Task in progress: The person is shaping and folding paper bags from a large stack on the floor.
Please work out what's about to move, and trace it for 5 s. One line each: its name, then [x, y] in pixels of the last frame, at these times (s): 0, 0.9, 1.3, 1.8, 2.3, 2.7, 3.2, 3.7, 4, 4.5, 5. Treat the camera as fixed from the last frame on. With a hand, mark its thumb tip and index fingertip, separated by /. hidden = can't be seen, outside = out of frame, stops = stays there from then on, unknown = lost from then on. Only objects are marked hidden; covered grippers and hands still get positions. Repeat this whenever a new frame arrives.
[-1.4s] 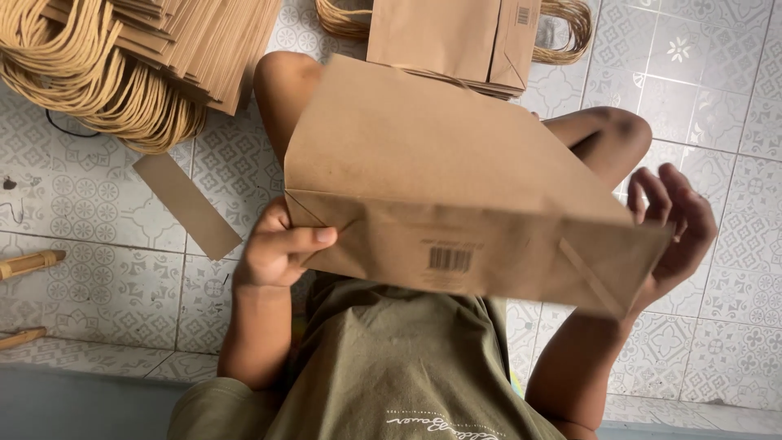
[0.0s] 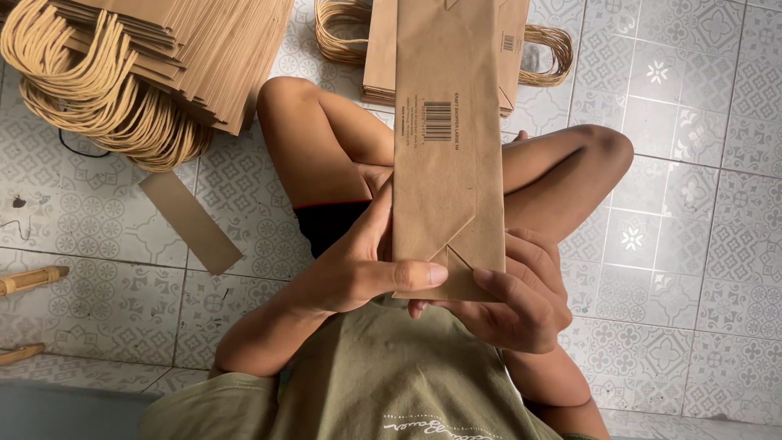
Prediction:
brown paper bag with handles: [448, 141] [467, 132] [550, 120] [467, 167] [502, 122] [483, 164] [504, 129] [491, 92] [450, 72] [369, 160] [409, 128]
left hand: [433, 277]/[438, 164] [384, 254]/[399, 175] [398, 212]/[436, 194] [393, 207]/[409, 178] [352, 177]/[356, 124] [374, 199]/[374, 180] [357, 185]/[355, 173] [408, 145]/[369, 73] [375, 127]/[362, 138] [320, 188]/[334, 161] [337, 132]/[322, 127]
right hand: [433, 291]/[483, 270] [510, 228]/[545, 172] [552, 202]/[519, 153] [545, 210]/[549, 164] [565, 229]/[579, 192] [568, 234]/[580, 201] [553, 222]/[548, 203] [544, 187]/[543, 164] [450, 177]/[426, 155] [456, 163]/[452, 146] [489, 148]/[509, 120]

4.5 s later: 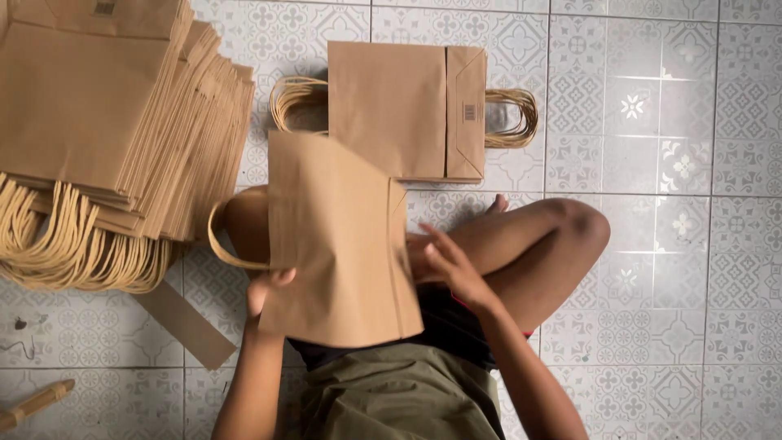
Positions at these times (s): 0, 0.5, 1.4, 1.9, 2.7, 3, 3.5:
brown paper bag with handles: [340, 238] [377, 200] [411, 111] [414, 109] [413, 115] [412, 118] [410, 108]
left hand: [293, 277]/[304, 246] [302, 218]/[290, 205] [331, 174]/[329, 164] [351, 126]/[325, 96] [351, 117]/[325, 94] [351, 119]/[327, 96] [347, 109]/[324, 85]
right hand: [424, 248]/[421, 221] [461, 214]/[480, 177] [482, 113]/[488, 95] [480, 115]/[501, 97] [490, 112]/[498, 111] [485, 116]/[492, 113] [476, 110]/[490, 100]

